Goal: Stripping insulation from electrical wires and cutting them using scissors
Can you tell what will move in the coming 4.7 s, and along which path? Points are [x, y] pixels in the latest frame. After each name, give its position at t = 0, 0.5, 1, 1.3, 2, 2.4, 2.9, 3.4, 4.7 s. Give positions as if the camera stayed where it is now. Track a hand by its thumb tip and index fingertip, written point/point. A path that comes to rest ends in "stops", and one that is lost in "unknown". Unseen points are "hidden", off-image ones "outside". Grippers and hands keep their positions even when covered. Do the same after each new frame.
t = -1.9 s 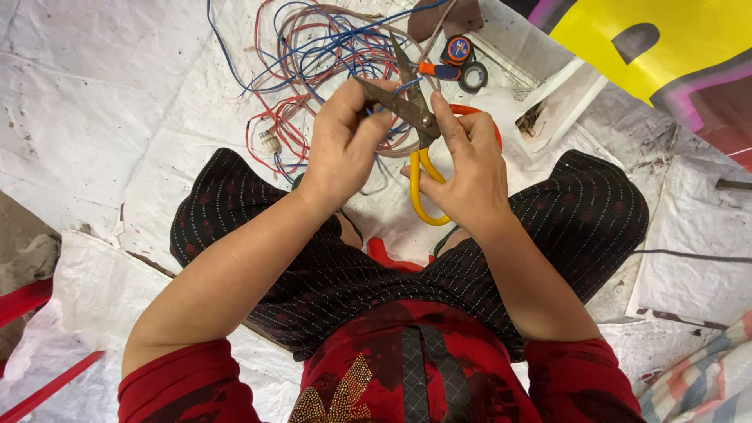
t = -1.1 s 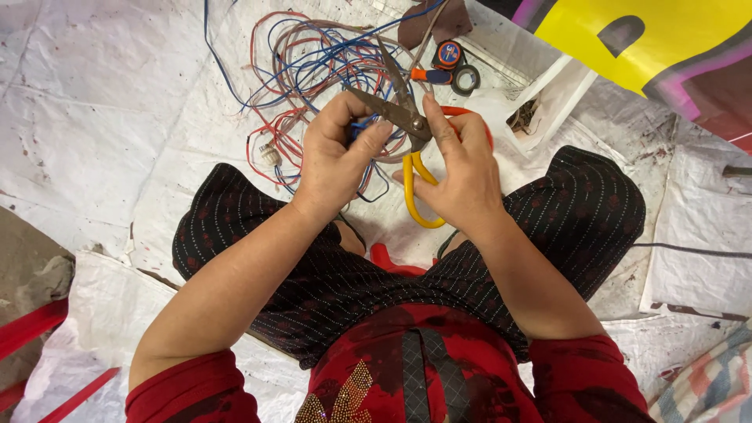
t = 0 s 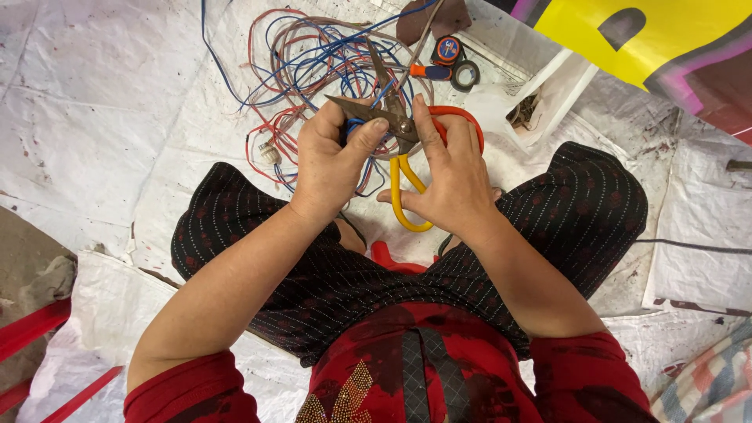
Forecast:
scissors with yellow and red handles: [404, 130] [404, 129] [420, 122] [405, 128] [405, 131] [408, 125] [405, 129] [405, 130] [480, 131]
thin blue wire: [357, 125] [356, 125] [368, 115] [360, 118] [361, 123] [371, 116] [368, 116] [365, 122] [431, 149]
left hand: [382, 127]/[375, 112] [386, 122]/[373, 128] [359, 121]/[372, 115] [357, 111]/[369, 101] [371, 121]/[370, 129] [366, 114]/[373, 120] [371, 120]/[380, 109] [378, 127]/[377, 120] [419, 152]/[420, 150]
right hand: [378, 197]/[417, 100] [377, 197]/[417, 99] [386, 196]/[437, 88] [380, 199]/[417, 98] [375, 202]/[415, 102] [378, 197]/[421, 96] [376, 201]/[415, 97] [376, 198]/[418, 99] [437, 160]/[466, 105]

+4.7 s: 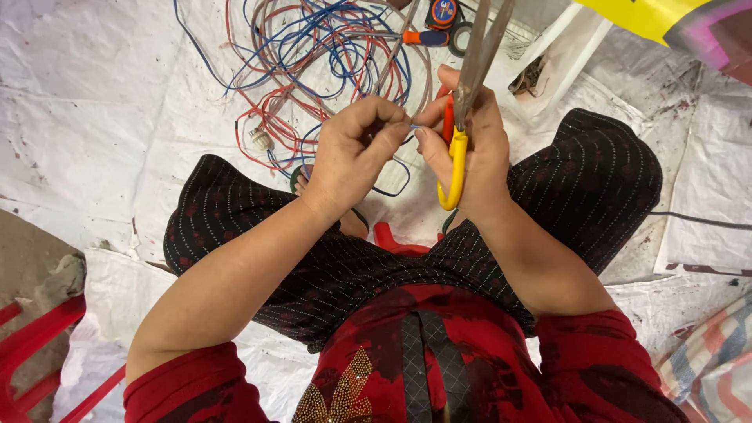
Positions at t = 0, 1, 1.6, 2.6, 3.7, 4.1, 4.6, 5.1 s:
scissors with yellow and red handles: [463, 103] [486, 97] [485, 95] [406, 126] [405, 121] [400, 128] [406, 121] [458, 103]
thin blue wire: [412, 127] [422, 134] [420, 134] [367, 106] [365, 102] [365, 104] [359, 96] [402, 136]
left hand: [400, 131]/[401, 129] [414, 152]/[412, 138] [413, 151]/[410, 144] [363, 111]/[358, 108] [359, 107]/[359, 101] [356, 108]/[358, 104] [356, 105]/[355, 99] [393, 141]/[399, 138]
right hand: [420, 138]/[445, 76] [439, 127]/[468, 68] [437, 128]/[466, 70] [383, 206]/[398, 94] [385, 177]/[389, 112] [378, 202]/[392, 102] [382, 172]/[391, 109] [417, 136]/[447, 63]

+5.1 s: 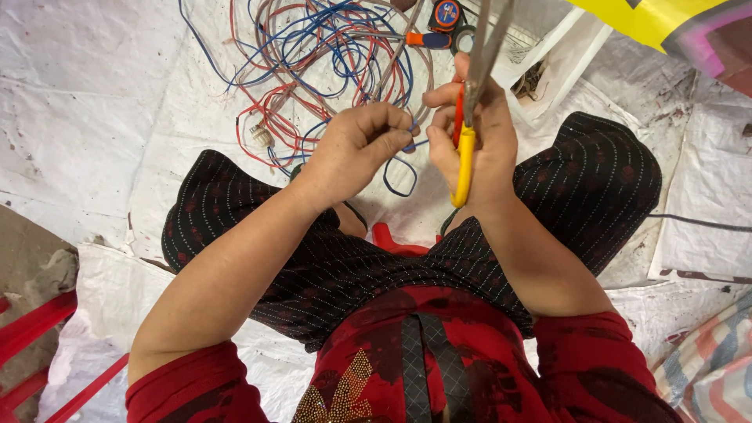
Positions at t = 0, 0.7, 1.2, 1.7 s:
scissors with yellow and red handles: [471, 103] [448, 105] [486, 86] [431, 117]
thin blue wire: [412, 135] [416, 131] [424, 133] [397, 107]
left hand: [403, 139]/[409, 137] [412, 126]/[399, 133] [420, 140]/[413, 129] [404, 118]/[399, 105]
right hand: [428, 135]/[463, 64] [416, 138]/[435, 80] [437, 128]/[461, 63] [420, 169]/[416, 106]

